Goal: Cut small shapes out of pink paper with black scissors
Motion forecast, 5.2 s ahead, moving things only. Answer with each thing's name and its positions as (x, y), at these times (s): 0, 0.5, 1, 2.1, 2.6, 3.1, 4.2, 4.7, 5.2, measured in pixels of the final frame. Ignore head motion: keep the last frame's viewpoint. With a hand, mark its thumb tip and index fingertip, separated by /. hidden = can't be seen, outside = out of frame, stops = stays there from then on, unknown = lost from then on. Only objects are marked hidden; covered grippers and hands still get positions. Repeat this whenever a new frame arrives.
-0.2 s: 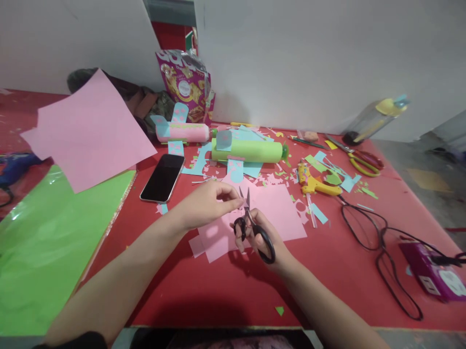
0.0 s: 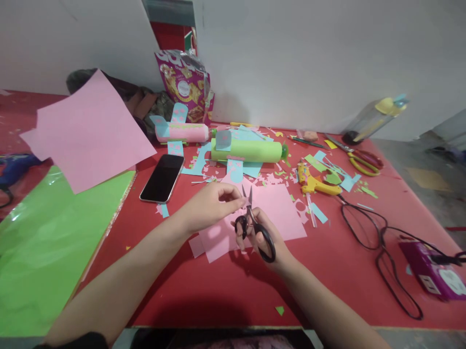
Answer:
black scissors: (250, 215) (251, 215) (252, 213) (263, 211) (268, 210) (260, 212) (243, 225) (263, 212) (267, 209)
tiny pink paper cutout: (246, 201) (248, 201) (249, 200) (244, 221) (246, 219) (245, 206) (236, 204) (243, 224) (242, 216)
left hand: (246, 202)/(241, 210) (251, 201)/(243, 211) (248, 202)/(245, 209) (230, 229)/(233, 238) (242, 218)/(240, 226) (245, 204)/(239, 213) (236, 205)/(230, 213) (243, 228)/(232, 237) (232, 216)/(236, 224)
right hand: (259, 236)/(251, 226) (256, 232)/(254, 226) (253, 230)/(255, 224) (244, 225)/(262, 217) (249, 220)/(267, 214) (249, 223)/(261, 217) (249, 243)/(247, 231) (244, 227)/(261, 218) (249, 219)/(267, 213)

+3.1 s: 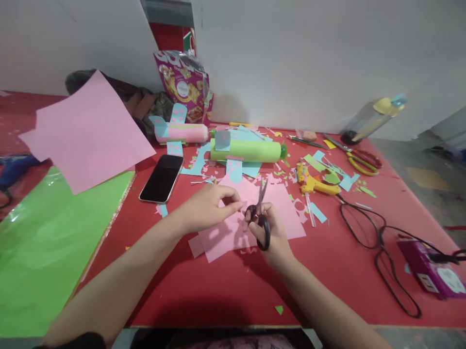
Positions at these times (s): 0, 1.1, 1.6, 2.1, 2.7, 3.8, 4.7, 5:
black scissors: (259, 211) (242, 224) (262, 211) (265, 209) (273, 206) (247, 218) stops
tiny pink paper cutout: (244, 206) (235, 204) (242, 223) (241, 216) (247, 214) (241, 198) stops
left hand: (244, 204)/(238, 213) (235, 204)/(229, 213) (242, 228)/(231, 236) (232, 216)/(235, 224) (242, 215)/(242, 221) (240, 197)/(237, 206) stops
right hand: (248, 222)/(260, 217) (248, 243)/(246, 231) (243, 227)/(260, 218) (248, 219)/(266, 212) (253, 215)/(271, 211) (251, 238)/(248, 226) (251, 237)/(248, 227) (248, 234)/(250, 228)

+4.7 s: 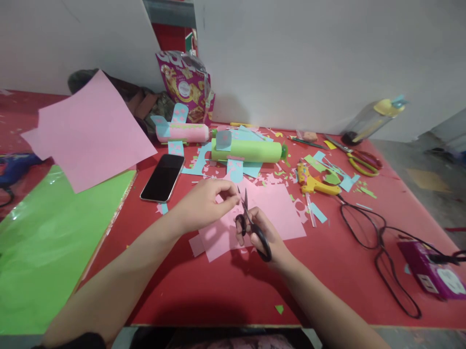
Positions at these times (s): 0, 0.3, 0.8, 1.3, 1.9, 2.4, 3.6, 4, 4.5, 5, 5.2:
black scissors: (248, 218) (247, 217) (246, 218) (245, 217) (249, 217) (251, 216) (251, 215) (260, 210) (274, 208) stops
tiny pink paper cutout: (242, 198) (241, 198) (240, 199) (239, 198) (243, 200) (247, 203) (248, 202) (248, 207) (250, 221) (248, 219) (252, 217)
left hand: (241, 197)/(237, 206) (239, 198)/(237, 206) (238, 198)/(236, 206) (238, 197)/(234, 206) (241, 199)/(238, 208) (245, 204)/(242, 212) (247, 203)/(245, 211) (247, 207)/(244, 217) (244, 221)/(246, 231) (241, 216)/(245, 224) (248, 220)/(247, 227)
right hand: (252, 236)/(249, 226) (249, 234)/(250, 227) (247, 235)/(251, 227) (247, 237)/(251, 227) (254, 235)/(251, 227) (262, 234)/(253, 226) (251, 231)/(256, 224) (261, 225)/(260, 217) (254, 219)/(270, 213) stops

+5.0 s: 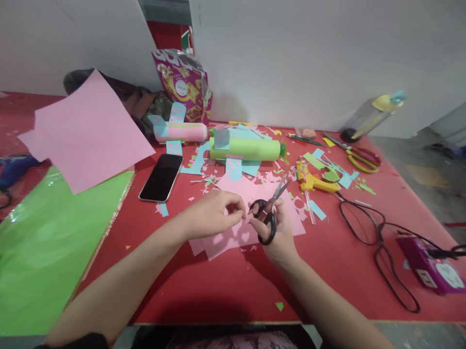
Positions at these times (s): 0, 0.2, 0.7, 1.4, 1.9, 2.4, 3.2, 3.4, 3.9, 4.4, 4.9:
black scissors: (269, 206) (271, 204) (268, 206) (263, 208) (245, 219) (244, 220) (243, 220) (242, 219) (242, 218) (243, 217) (249, 214)
tiny pink paper cutout: (247, 217) (251, 215) (246, 219) (245, 200) (236, 194) (238, 200) (236, 201) (235, 200) (235, 200) (236, 199) (245, 199)
left hand: (240, 214)/(244, 222) (247, 218)/(246, 225) (237, 218)/(238, 226) (245, 200)/(241, 209) (232, 194)/(229, 202) (233, 201)/(231, 209) (233, 201)/(230, 209) (233, 200)/(230, 208) (233, 200)/(229, 208) (234, 201)/(230, 208) (243, 201)/(240, 208)
right hand: (249, 217)/(268, 211) (251, 215)/(269, 209) (248, 217)/(268, 211) (251, 218)/(264, 213) (249, 240)/(248, 225) (247, 241)/(247, 226) (245, 237)/(246, 227) (244, 235)/(247, 228) (242, 237)/(247, 227) (246, 236)/(247, 225) (256, 233)/(250, 224)

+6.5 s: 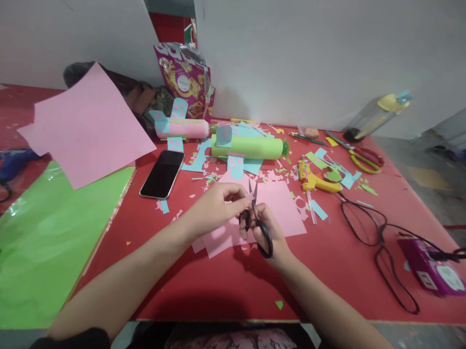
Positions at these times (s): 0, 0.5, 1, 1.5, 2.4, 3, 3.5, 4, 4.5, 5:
black scissors: (254, 211) (254, 211) (266, 207) (274, 206) (269, 208) (245, 218) (268, 206) (271, 205) (278, 202) (276, 205)
tiny pink paper cutout: (252, 198) (251, 198) (251, 204) (250, 221) (248, 205) (236, 190) (245, 214) (247, 214) (241, 208) (252, 212)
left hand: (253, 199)/(249, 211) (251, 200)/(250, 210) (251, 207)/(249, 218) (245, 223)/(244, 233) (247, 203)/(245, 211) (233, 191)/(228, 200) (237, 213)/(238, 221) (239, 215)/(241, 222) (235, 208)/(236, 213) (251, 212)/(247, 217)
right hand: (255, 228)/(255, 222) (251, 226)/(256, 219) (261, 218)/(266, 212) (251, 218)/(270, 209) (252, 219)/(268, 213) (248, 236)/(249, 225) (249, 218)/(268, 211) (251, 216)/(271, 209) (261, 210)/(279, 205) (258, 215)/(277, 206)

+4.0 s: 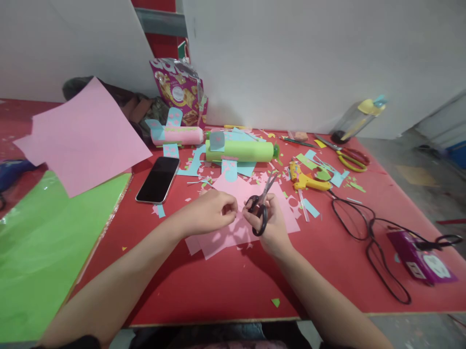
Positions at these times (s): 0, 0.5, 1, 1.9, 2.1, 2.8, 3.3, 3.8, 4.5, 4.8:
black scissors: (261, 202) (268, 199) (266, 201) (271, 194) (262, 197) (263, 195) (282, 189) (267, 193) (268, 194) (277, 193)
pink paper piece with curved notch: (229, 187) (229, 187) (229, 187) (229, 187) (229, 187) (229, 187) (234, 195) (244, 205) (244, 193) (251, 188)
left hand: (232, 213)/(234, 220) (227, 205)/(229, 211) (243, 209)/(240, 214) (221, 189)/(225, 188) (219, 188)/(222, 185) (224, 189)/(222, 183) (215, 183)/(222, 181) (231, 193)/(236, 190) (231, 187)/(229, 185) (238, 197)/(235, 189)
right hand: (243, 213)/(262, 205) (252, 207)/(269, 201) (249, 211)/(267, 202) (259, 202)/(273, 197) (258, 205)/(267, 197) (258, 199)/(269, 199) (271, 188)/(283, 190) (258, 200)/(273, 193) (258, 200)/(273, 193) (261, 197)/(277, 194)

